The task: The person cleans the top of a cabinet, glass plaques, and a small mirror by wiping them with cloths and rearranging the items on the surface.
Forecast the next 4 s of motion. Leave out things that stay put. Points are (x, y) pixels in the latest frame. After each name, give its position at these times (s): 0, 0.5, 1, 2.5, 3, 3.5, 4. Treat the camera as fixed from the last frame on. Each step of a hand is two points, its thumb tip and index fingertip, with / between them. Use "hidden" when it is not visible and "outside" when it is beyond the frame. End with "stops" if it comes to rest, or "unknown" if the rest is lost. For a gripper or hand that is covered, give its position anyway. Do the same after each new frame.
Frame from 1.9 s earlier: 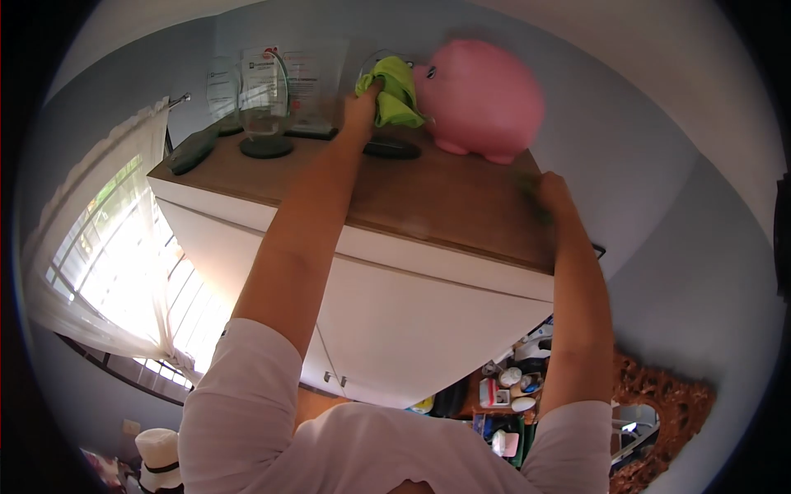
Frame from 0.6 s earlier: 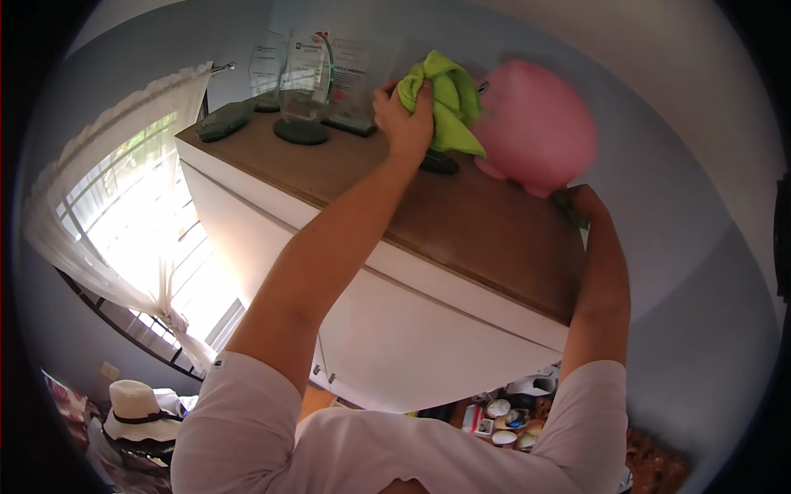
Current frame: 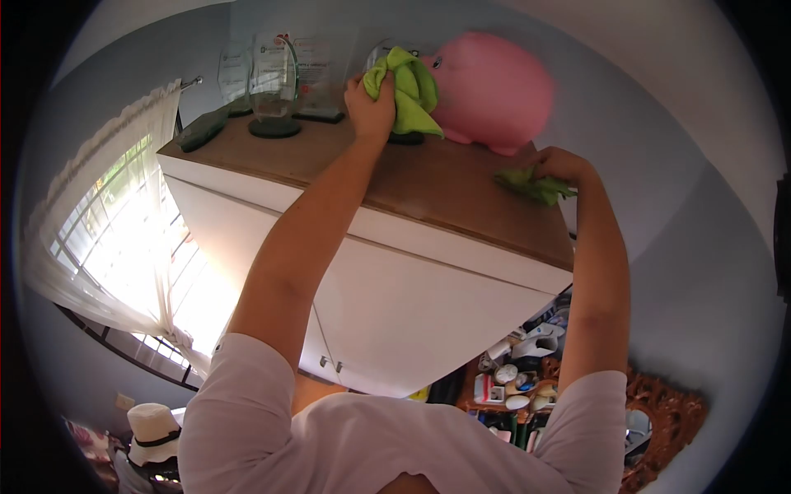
bright green cloth: (409, 90) (377, 88) (341, 97) (309, 124) (290, 135) (300, 136) (298, 140)
darker green cloth: (534, 185) (475, 208) (398, 237) (514, 224) (515, 217) (515, 209) (515, 209)
left hand: (389, 75)/(380, 74) (360, 69)/(361, 73) (319, 74)/(322, 76) (282, 105)/(286, 104) (279, 121)/(279, 116) (281, 120)/(282, 115) (288, 119)/(291, 117)
right hand: (534, 174)/(522, 166) (485, 205)/(463, 187) (390, 241)/(368, 217) (500, 188)/(501, 175) (427, 104)/(438, 103) (432, 105)/(437, 108) (428, 106)/(441, 99)

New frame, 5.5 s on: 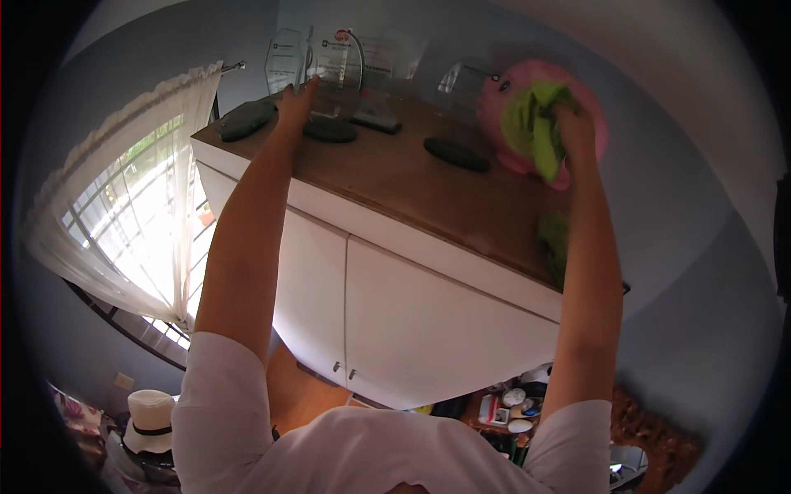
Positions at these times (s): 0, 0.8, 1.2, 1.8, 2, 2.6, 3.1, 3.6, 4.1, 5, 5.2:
bright green cloth: (536, 123) (504, 223) stops
darker green cloth: (554, 242) (560, 247) (504, 170) (386, 84) (390, 67) (348, 73) (382, 75) (390, 149) (391, 191) (372, 185) (360, 185)
rounded glass plaque with dark base: (332, 89) (335, 98) (357, 115) (346, 110) (348, 106) (338, 119) (355, 108) (358, 106) stops
left hand: (317, 80)/(288, 90) (320, 89)/(318, 97) (340, 103)/(340, 113) (318, 111)/(330, 123) (318, 113)/(330, 125) (320, 113)/(326, 121) (318, 113)/(329, 122) (313, 114)/(330, 126) (318, 114)/(331, 122) (330, 123)/(334, 123) (333, 126)/(330, 133)
right hand: (552, 107)/(550, 95) (557, 238)/(562, 211) (510, 183)/(530, 150) (374, 82)/(405, 55) (371, 75)/(400, 48) (335, 57)/(340, 35) (380, 35)/(388, 29) (397, 119)/(402, 117) (377, 157)/(380, 158) (350, 164)/(356, 159) (320, 171)/(318, 159)

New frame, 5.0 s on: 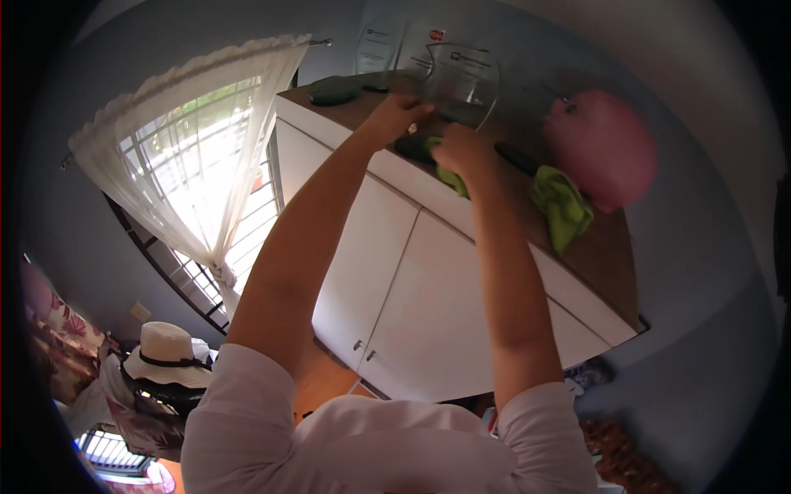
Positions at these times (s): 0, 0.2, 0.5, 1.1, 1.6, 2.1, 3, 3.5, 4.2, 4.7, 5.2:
darker green cloth: (447, 170) (439, 168) (491, 161) (511, 153) (491, 176) (479, 173) (423, 148) (489, 172) (512, 182) (518, 144) (475, 109)
rounded glass plaque with dark base: (455, 99) (458, 98) (469, 106) (475, 118) (459, 112) (462, 98) (460, 98) (460, 105) (463, 105) (462, 106) (460, 93)
left hand: (428, 108)/(428, 110) (430, 110)/(424, 116) (472, 120)/(453, 126) (482, 87)/(474, 98) (446, 95)/(443, 101) (437, 101)/(440, 105) (428, 96)/(440, 111) (448, 111)/(448, 111) (453, 117)/(452, 113) (443, 103)/(429, 97) (440, 105)/(433, 101)
right hand: (438, 146)/(442, 144) (413, 145)/(411, 136) (495, 133)/(488, 132) (530, 129)/(516, 125) (485, 152)/(491, 148) (431, 147)/(433, 145) (416, 153)/(420, 141) (480, 140)/(484, 142) (523, 145)/(523, 139) (546, 114)/(555, 102) (477, 94)/(512, 87)

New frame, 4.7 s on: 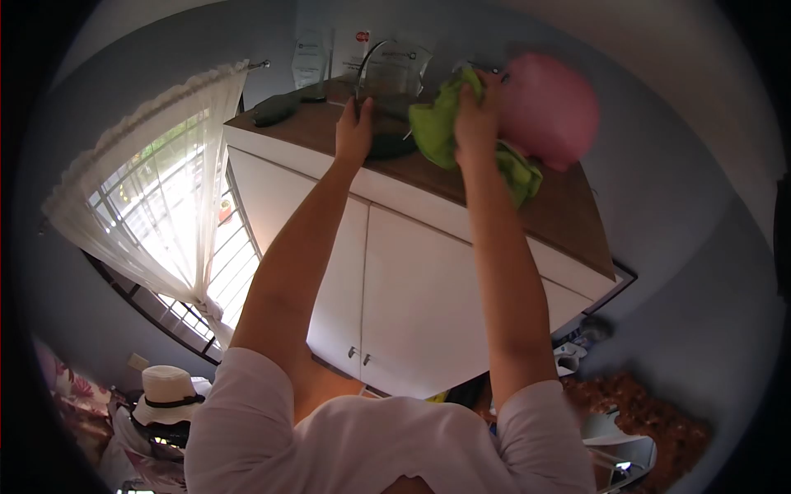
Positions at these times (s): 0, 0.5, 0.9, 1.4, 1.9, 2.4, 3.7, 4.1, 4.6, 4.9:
bright green cloth: (519, 174) (519, 174) (519, 174) (519, 174) (519, 174) (519, 174) (504, 171) (452, 112) (391, 64) (419, 77)
darker green cloth: (440, 121) (400, 101) (389, 115) (373, 91) (374, 107) (384, 113) (557, 208) stops
rounded glass plaque with dark base: (389, 99) (384, 87) (388, 86) (392, 74) (388, 83) (386, 87) (387, 98) stops
left hand: (369, 101)/(359, 98) (366, 103)/(361, 101) (379, 109)/(353, 88) (373, 114)/(361, 95) (362, 113)/(352, 91) (377, 112)/(375, 89) (389, 116)/(349, 96) (368, 111)/(350, 96) (364, 118)/(352, 97) (363, 108)/(350, 96)
right hand: (466, 87)/(475, 75) (400, 84)/(433, 70) (383, 100)/(404, 97) (363, 105)/(385, 74) (371, 115)/(388, 91) (381, 123)/(383, 101) (513, 172)/(545, 154) (466, 96)/(485, 81) (391, 70)/(427, 52) (432, 64)/(420, 63)

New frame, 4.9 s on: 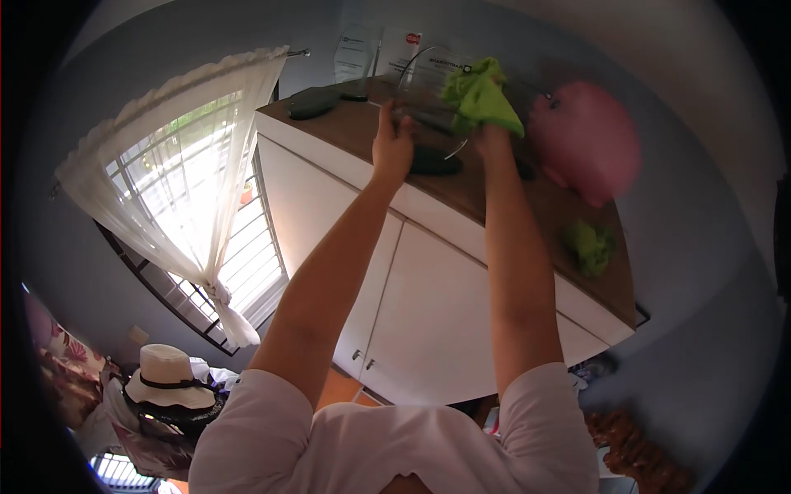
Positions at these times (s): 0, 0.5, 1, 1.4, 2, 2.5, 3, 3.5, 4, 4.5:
bright green cloth: (481, 95) (473, 105) (448, 101) (451, 134) (488, 184) (517, 192) stops
darker green cloth: (591, 247) (591, 247) (591, 247) (591, 247) (591, 247) (581, 237) (468, 156) (377, 136) (377, 134) (314, 136)
rounded glass plaque with dark base: (431, 109) (441, 125) (439, 124) (444, 102) (444, 112) stops
left hand: (413, 117)/(399, 102) (431, 117)/(421, 115) (413, 105)/(418, 113) (417, 100)/(419, 107) (421, 94)/(424, 105) (338, 107)/(325, 104) (308, 103)/(302, 112) (300, 99)/(297, 101) (300, 103)/(295, 98) (269, 167)/(267, 152)
right hand: (491, 81)/(477, 77) (504, 83)/(475, 80) (460, 108)/(485, 90) (458, 136)/(474, 119) (494, 182)/(500, 167) (567, 213)/(604, 193) (458, 160)/(464, 136) (373, 133)/(379, 117) (376, 129)/(382, 115) (305, 158)/(301, 131)

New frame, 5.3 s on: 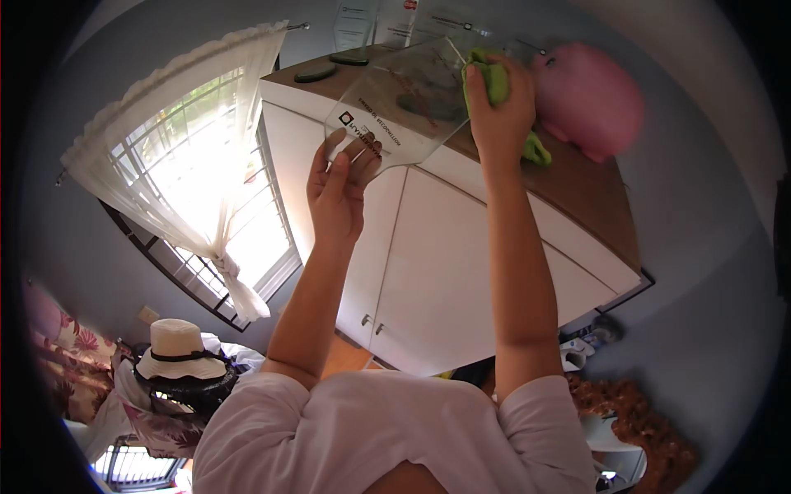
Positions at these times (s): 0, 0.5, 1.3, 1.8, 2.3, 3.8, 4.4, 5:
darker green cloth: (488, 80) (565, 152) (596, 221) (620, 230) (646, 241) (356, 93) (344, 87) (348, 79)
angular glass plaque pane: (398, 109) (504, 143) (601, 172) (605, 197) (602, 204) (586, 202) stops
dark oval plaque base: (315, 74) (315, 74) (315, 74) (315, 74) (315, 74) (315, 74) (320, 69) (308, 57)
left hand: (341, 157)/(344, 132) (443, 169)/(454, 153) (550, 186)/(557, 172) (575, 193)/(577, 185) (587, 185)/(587, 185) (333, 79)/(293, 66) (326, 75)/(291, 54) (313, 65)/(287, 53)
right hand: (471, 75)/(486, 59) (612, 154)/(584, 123) (625, 232)/(619, 207) (620, 219)/(640, 228) (648, 227)/(661, 238) (358, 107)/(360, 82) (340, 95)/(348, 73) (345, 86)/(355, 65)

